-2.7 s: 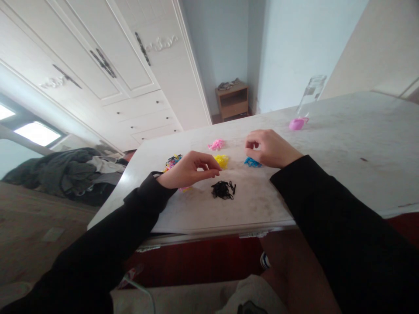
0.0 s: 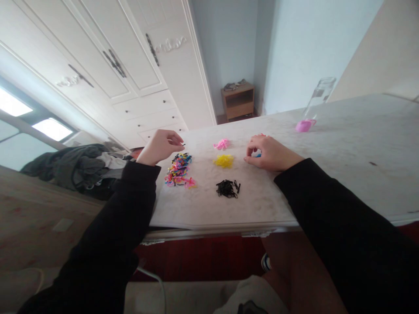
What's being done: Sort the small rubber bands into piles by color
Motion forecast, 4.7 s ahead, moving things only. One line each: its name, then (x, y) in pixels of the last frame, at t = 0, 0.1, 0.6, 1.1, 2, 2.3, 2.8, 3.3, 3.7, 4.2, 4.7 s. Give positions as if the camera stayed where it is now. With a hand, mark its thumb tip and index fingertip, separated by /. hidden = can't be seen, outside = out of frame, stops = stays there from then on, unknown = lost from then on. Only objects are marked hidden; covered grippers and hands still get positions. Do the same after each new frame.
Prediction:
black rubber band: (183, 145) (182, 145) (180, 152) (190, 152) (212, 151) (218, 157) (220, 158) (224, 162) (224, 161) (229, 179) (229, 178)
blue rubber band: hidden hidden hidden hidden hidden hidden hidden hidden (229, 159) (235, 151) (250, 137)
right hand: (246, 158)/(251, 160) (246, 158)/(251, 160) (246, 159)/(251, 161) (246, 159)/(251, 161) (247, 157)/(251, 159) (246, 157)/(251, 159) (238, 159)/(237, 159) (227, 163)/(229, 167) (233, 159)/(236, 165) (241, 152)/(244, 155) (252, 141)/(256, 145)

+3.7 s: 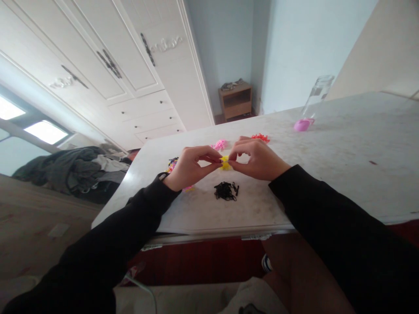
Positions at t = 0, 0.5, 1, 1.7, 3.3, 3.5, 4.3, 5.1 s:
black rubber band: (221, 162) (227, 181) (227, 181) hidden hidden hidden hidden hidden
blue rubber band: (227, 160) (233, 152) (248, 138) hidden hidden hidden hidden hidden
left hand: (224, 164)/(222, 162) (226, 182)/(228, 183) (226, 181)/(230, 184) (227, 192)/(234, 189) unknown
right hand: (231, 161)/(234, 166) (239, 153)/(243, 156) (250, 141)/(254, 146) (260, 150)/(271, 153) (259, 144)/(266, 153) stops

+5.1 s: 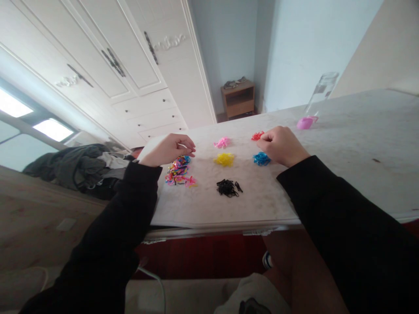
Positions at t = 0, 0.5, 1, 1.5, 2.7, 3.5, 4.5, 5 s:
black rubber band: hidden hidden hidden hidden (195, 159) (192, 177) (213, 157) (222, 158)
left hand: (194, 153)/(193, 151) (192, 154)/(191, 148) (188, 159)/(194, 155) (191, 156)/(199, 152) (197, 161)/(199, 159) (195, 184)/(204, 175) (214, 163)/(212, 149) (223, 162)/(218, 148)
right hand: (260, 144)/(271, 149) (259, 144)/(269, 150) (258, 144)/(271, 148) (257, 144)/(271, 148) (258, 146)/(271, 150) (258, 146)/(269, 151) (243, 149)/(256, 156) (221, 162)/(224, 164)

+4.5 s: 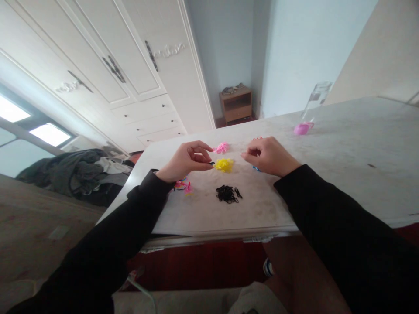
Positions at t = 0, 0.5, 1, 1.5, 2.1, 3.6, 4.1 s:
black rubber band: (212, 163) (221, 164) (222, 162) (218, 156) (221, 160) (235, 186) hidden
red rubber band: hidden hidden (224, 165) (263, 131) hidden hidden hidden
left hand: (214, 169)/(211, 154) (222, 167)/(218, 154) (224, 167)/(217, 155) (220, 161)/(211, 154) (224, 163)/(215, 157) (221, 163)/(214, 156) (224, 167)/(216, 158)
right hand: (242, 155)/(255, 162) (221, 168)/(223, 170) (223, 166)/(225, 172) (269, 133)/(270, 134) (251, 141)/(254, 146) (235, 183)/(231, 184) (234, 168)/(235, 169)

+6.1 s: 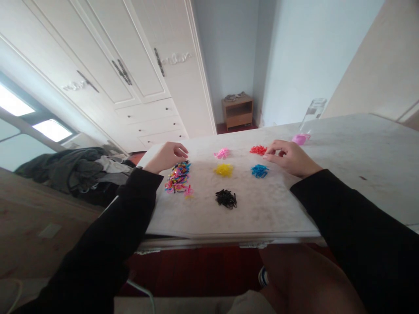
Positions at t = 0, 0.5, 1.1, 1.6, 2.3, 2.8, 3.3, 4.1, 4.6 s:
yellow rubber band: hidden hidden hidden hidden hidden (203, 161) (208, 163) (214, 177) (214, 177)
black rubber band: hidden hidden hidden hidden hidden (202, 157) (206, 160) (209, 165) (210, 164)
left hand: (187, 160)/(187, 156) (188, 161)/(188, 159) (186, 162)/(185, 159) (183, 163)/(184, 159) (182, 160)/(184, 156) (204, 160)/(203, 152) (210, 161)/(208, 154) (211, 163)/(207, 155) (212, 165)/(208, 157)
right hand: (264, 157)/(265, 159) (263, 158)/(267, 161) (263, 159)/(268, 162) (263, 159)/(267, 163) (262, 159)/(268, 163) (263, 154)/(268, 159) (208, 164)/(212, 167) (222, 163)/(224, 166) (229, 161)/(229, 165)

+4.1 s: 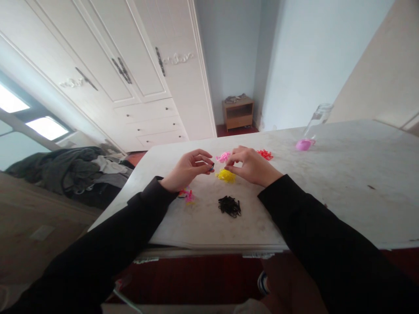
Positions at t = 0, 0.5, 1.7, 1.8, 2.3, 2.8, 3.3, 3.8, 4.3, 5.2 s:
black rubber band: (212, 170) (213, 169) (214, 175) (214, 175) (215, 173) (217, 173) (225, 190) hidden hidden hidden
left hand: (215, 168)/(210, 160) (215, 170)/(211, 161) (217, 176)/(214, 166) (217, 176)/(214, 167) (217, 174)/(214, 165) (218, 175)/(213, 166) (218, 172)/(211, 165) (218, 176)/(212, 167) (220, 178)/(212, 170) (204, 160)/(196, 157)
right hand: (226, 167)/(227, 171) (232, 165)/(232, 170) (231, 169)/(228, 171) (230, 167)/(231, 171) (223, 167)/(227, 173) (220, 174)/(215, 174) (226, 186)/(226, 187) (218, 182)/(222, 179) (223, 177)/(223, 179) (264, 171)/(266, 167)

